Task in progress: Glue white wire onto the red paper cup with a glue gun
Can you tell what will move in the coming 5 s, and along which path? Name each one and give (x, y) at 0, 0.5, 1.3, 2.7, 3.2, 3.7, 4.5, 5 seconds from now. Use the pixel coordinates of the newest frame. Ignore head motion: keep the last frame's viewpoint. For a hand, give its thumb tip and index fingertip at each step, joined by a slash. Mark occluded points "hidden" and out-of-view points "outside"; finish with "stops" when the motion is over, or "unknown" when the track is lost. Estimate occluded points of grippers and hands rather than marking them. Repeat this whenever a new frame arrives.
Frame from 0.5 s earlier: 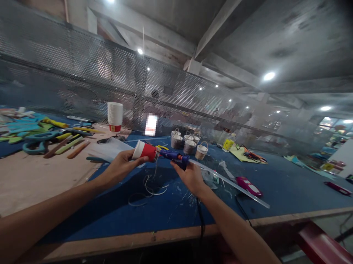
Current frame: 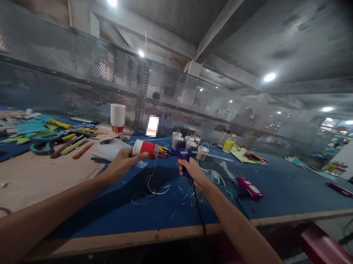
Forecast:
red paper cup: (145, 149) (142, 148) (145, 149) (150, 160) stops
blue glue gun: (181, 154) (176, 163) hidden (167, 168) stops
left hand: (150, 154)/(150, 154) (147, 151)/(149, 149) (149, 153)/(151, 151) (155, 164)/(154, 165) stops
right hand: (178, 159)/(178, 162) (175, 166)/(186, 174) (158, 166)/(160, 159) (165, 154)/(165, 156) (166, 155)/(166, 158) (166, 155)/(165, 159) stops

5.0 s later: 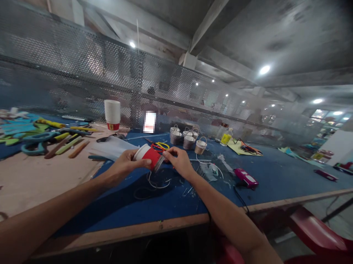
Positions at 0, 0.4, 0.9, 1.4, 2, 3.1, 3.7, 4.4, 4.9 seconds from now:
red paper cup: (149, 157) (149, 156) (149, 149) (151, 156) (149, 155) (144, 145) (141, 141) (147, 147) (142, 144)
blue glue gun: (169, 162) (169, 162) (169, 162) (169, 162) (169, 162) (169, 162) (179, 154) (171, 143) (168, 147)
white wire: (158, 164) (158, 163) (161, 153) (162, 158) (159, 160) (155, 149) hidden hidden (155, 151)
left hand: (153, 161)/(152, 161) (153, 159)/(152, 159) (150, 154)/(151, 153) (152, 157)/(152, 155) (151, 157)/(151, 157) (147, 152)/(148, 150) (146, 149)/(147, 147) (150, 151)/(151, 149) (148, 147)/(148, 146)
right hand: (164, 152)/(165, 156) (164, 152)/(164, 156) (169, 149)/(165, 148) (167, 152)/(165, 152) (166, 153)/(163, 153) (176, 157)/(181, 159) (182, 150)/(181, 157) (163, 153)/(165, 149) (164, 156)/(166, 155)

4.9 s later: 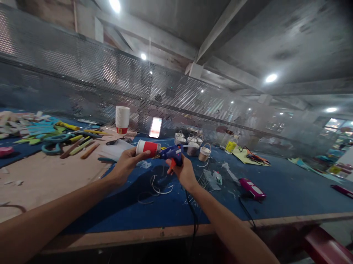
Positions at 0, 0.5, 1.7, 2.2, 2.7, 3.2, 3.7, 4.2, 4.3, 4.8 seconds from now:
blue glue gun: (173, 153) (184, 144) (176, 153) (175, 154) stops
white wire: (159, 155) (161, 158) (158, 149) (158, 149) (158, 149) (157, 149) stops
right hand: (168, 161)/(170, 160) (179, 155)/(180, 153) (171, 158)/(172, 158) (170, 158)/(171, 158) (170, 158)/(171, 155) (169, 159)/(171, 156) stops

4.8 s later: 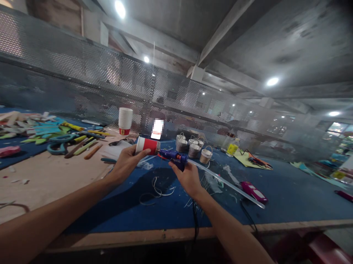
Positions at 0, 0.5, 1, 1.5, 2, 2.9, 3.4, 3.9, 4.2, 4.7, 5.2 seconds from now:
red paper cup: (147, 146) (147, 146) (147, 146) (147, 148) (146, 150) (152, 152) (155, 157) (158, 162) stops
blue glue gun: (176, 158) (175, 158) (175, 158) (183, 149) (189, 162) (182, 165) (177, 167) stops
white wire: (158, 149) (158, 149) (158, 149) (157, 151) (157, 152) (163, 156) (166, 160) (169, 165) stops
left hand: (152, 150)/(153, 148) (152, 150)/(153, 150) (152, 149)/(152, 149) (151, 149)/(152, 149) (151, 149)/(150, 149) (155, 154)/(156, 153) (158, 158)/(159, 158) (161, 165)/(162, 165) stops
right hand: (170, 163)/(172, 160) (170, 163)/(172, 159) (170, 163)/(172, 161) (180, 155)/(182, 162) (187, 161)/(186, 170) (169, 165)/(170, 159) (170, 157)/(170, 159) (174, 153)/(173, 156) stops

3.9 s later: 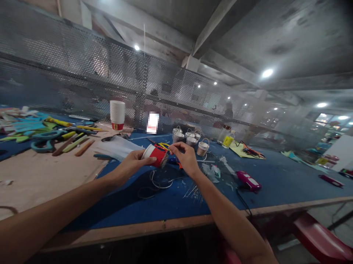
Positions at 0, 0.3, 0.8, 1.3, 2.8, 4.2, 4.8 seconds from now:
red paper cup: (155, 156) (155, 156) (156, 155) (155, 156) (151, 151) (153, 146) (151, 144)
white wire: (166, 158) (166, 159) (166, 159) (166, 159) (162, 155) (164, 150) (162, 148)
left hand: (158, 158)/(159, 159) (158, 159)/(158, 158) (158, 158)/(158, 158) (158, 158)/(158, 158) (154, 150)/(157, 152) (151, 149)/(154, 146) (149, 148)/(153, 143)
right hand: (171, 147)/(170, 149) (172, 147)/(171, 149) (172, 148)/(171, 151) (171, 149)/(171, 152) (171, 149)/(168, 152) (167, 155)/(170, 141) (183, 165)/(188, 167)

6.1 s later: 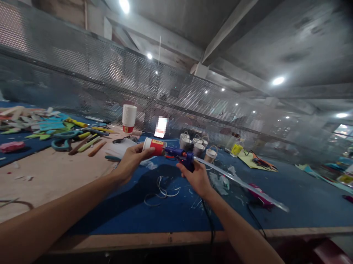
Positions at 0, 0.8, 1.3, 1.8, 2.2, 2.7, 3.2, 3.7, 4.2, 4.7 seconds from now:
white wire: (165, 152) (164, 150) (164, 150) (164, 150) (164, 150) (164, 150) (164, 150) (165, 150) (168, 157) (169, 166)

